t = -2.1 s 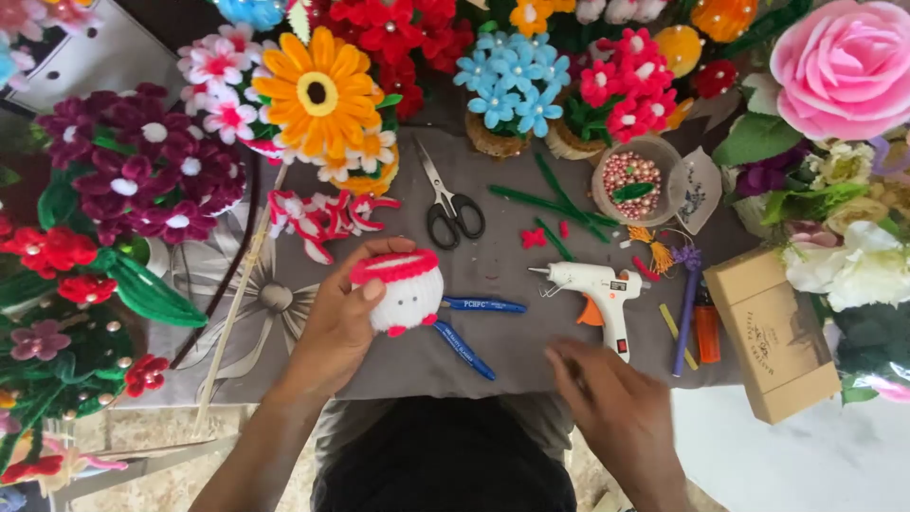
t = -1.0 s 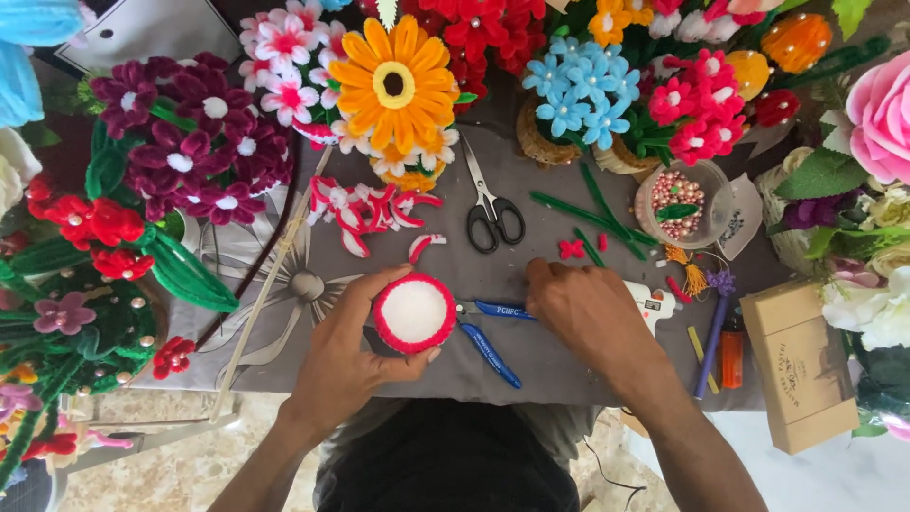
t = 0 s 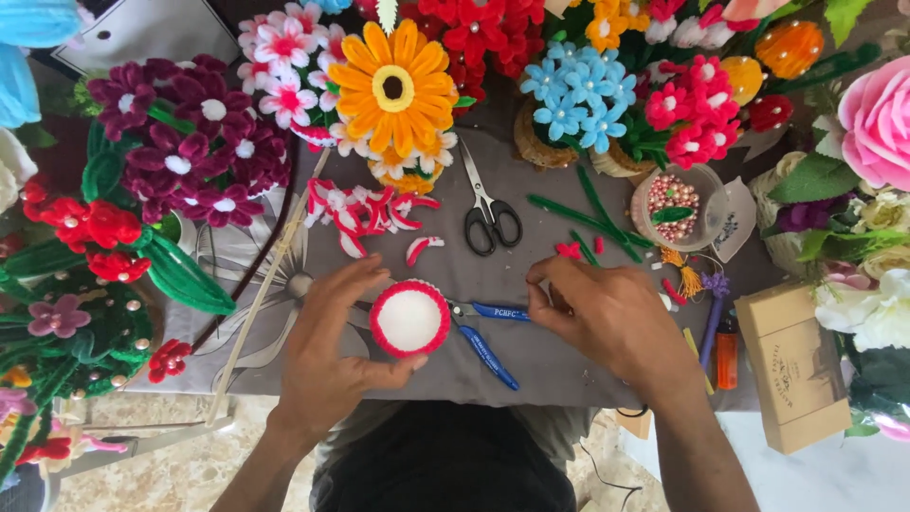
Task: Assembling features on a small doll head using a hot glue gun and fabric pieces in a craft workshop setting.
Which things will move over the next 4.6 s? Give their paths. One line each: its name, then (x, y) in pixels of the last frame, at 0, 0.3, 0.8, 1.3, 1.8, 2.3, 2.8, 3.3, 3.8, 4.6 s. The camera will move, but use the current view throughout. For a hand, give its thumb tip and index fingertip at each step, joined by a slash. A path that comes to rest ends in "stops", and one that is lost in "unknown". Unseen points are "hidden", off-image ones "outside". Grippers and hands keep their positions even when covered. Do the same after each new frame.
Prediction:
white doll head pot with red rim: (409, 319) (409, 319) (406, 321) (477, 309) (501, 278) (548, 234) (539, 214) stops
white hot glue gun: (647, 306) (647, 306) (647, 306) (647, 306) (665, 344) (804, 362) (691, 368) (633, 352) (621, 352) (617, 354)
left hand: (426, 358)/(384, 275) (436, 359)/(407, 285) (414, 367)/(380, 273) (443, 283)/(504, 267) (481, 238)/(528, 236) (541, 181)/(585, 187) (520, 161)/(563, 164) (522, 166)/(563, 167) stops
right hand: (534, 295)/(539, 284) (539, 300)/(545, 287) (560, 303)/(575, 292) (605, 359)/(642, 350) (625, 376)/(658, 368) (698, 369)/(706, 323) (622, 379)/(608, 354) (586, 360)/(592, 345) (584, 359)/(592, 344) (587, 359)/(602, 347)

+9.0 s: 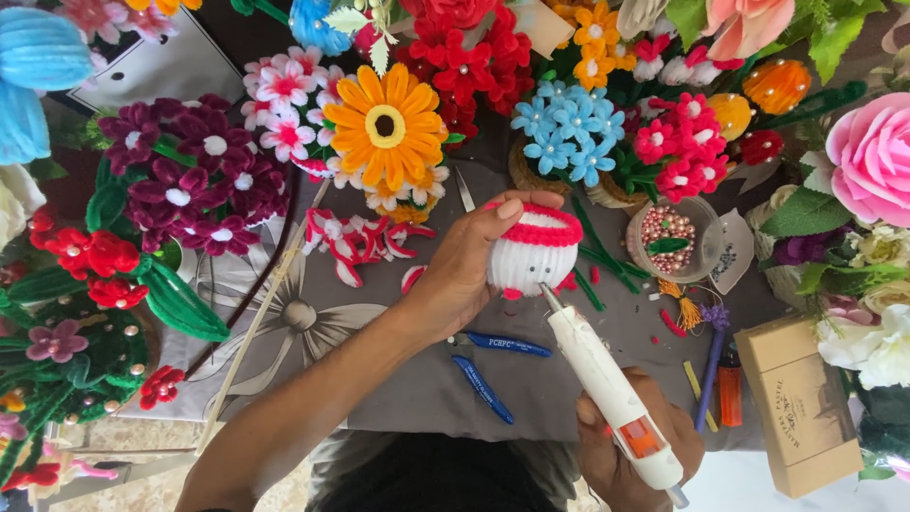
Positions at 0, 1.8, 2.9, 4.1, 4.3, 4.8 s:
white doll head pot with red rim: (535, 250) (517, 237) (509, 239) (511, 239) stops
white hot glue gun: (611, 393) (770, 413) (659, 354) (640, 358) (627, 364) (627, 364)
left hand: (518, 204)/(558, 205) (495, 183)/(544, 187) (483, 186)/(535, 182) (486, 188)/(536, 183) (488, 189)/(536, 185) (497, 194)/(541, 190)
right hand: (587, 399)/(610, 384) (699, 419)/(698, 437) (624, 343)/(617, 391) (614, 345)/(663, 412) (612, 357)/(659, 431) (543, 348)/(543, 327)

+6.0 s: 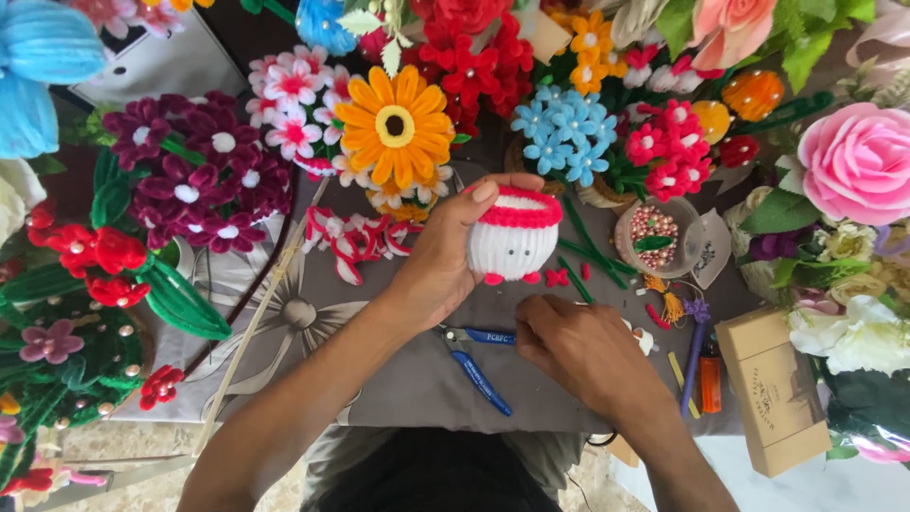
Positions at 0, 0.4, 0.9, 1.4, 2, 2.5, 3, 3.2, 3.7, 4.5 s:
white doll head pot with red rim: (513, 235) (527, 274) (530, 285) (526, 280) (527, 270) (529, 269) (529, 263) (531, 253) (529, 249) (525, 246)
small red curved mouth piece: hidden (600, 270) (560, 251) (553, 248) (557, 234) (551, 233) (587, 232) (585, 271) (552, 280) (544, 277)
left hand: (496, 187)/(538, 186) (521, 202)/(563, 226) (549, 244)/(555, 254) (547, 245)/(546, 267) (532, 229)/(544, 243) (534, 227)/(548, 236) (513, 193)/(544, 231) (493, 196)/(542, 221) (525, 265)/(535, 216) (526, 267)/(532, 216)
right hand: (527, 332)/(537, 331) (605, 269)/(608, 265) (570, 253)/(576, 248) (555, 259)/(565, 256) (566, 244)/(559, 244) (560, 237)/(554, 244) (590, 235)/(593, 241) (592, 277)/(590, 272) (560, 289)/(560, 284) (550, 288)/(550, 279)

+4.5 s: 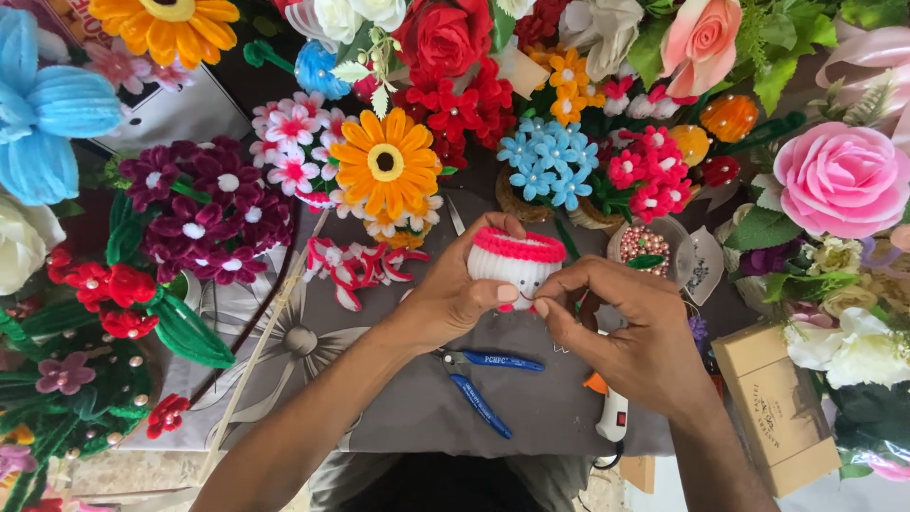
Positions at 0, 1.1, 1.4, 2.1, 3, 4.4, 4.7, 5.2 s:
right hand: (537, 309)/(536, 301) (535, 305)/(533, 297) (535, 308)/(529, 295) (536, 303)/(531, 290) (544, 300)/(536, 284) (539, 299)/(561, 258) stops

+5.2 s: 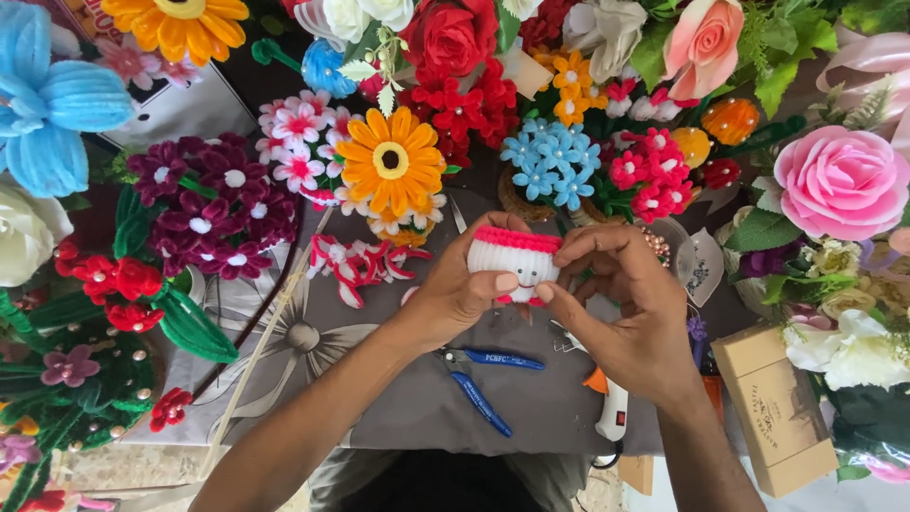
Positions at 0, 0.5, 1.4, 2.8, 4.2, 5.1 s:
left hand: (519, 276)/(524, 235) (523, 277)/(525, 237) (515, 276)/(525, 238) (490, 253)/(530, 242) (516, 263)/(534, 240) (493, 248)/(530, 208)
right hand: (545, 294)/(564, 259) (542, 292)/(559, 259) (549, 291)/(564, 258) (534, 316)/(539, 290) (538, 317)/(536, 291) (560, 290)/(589, 254)

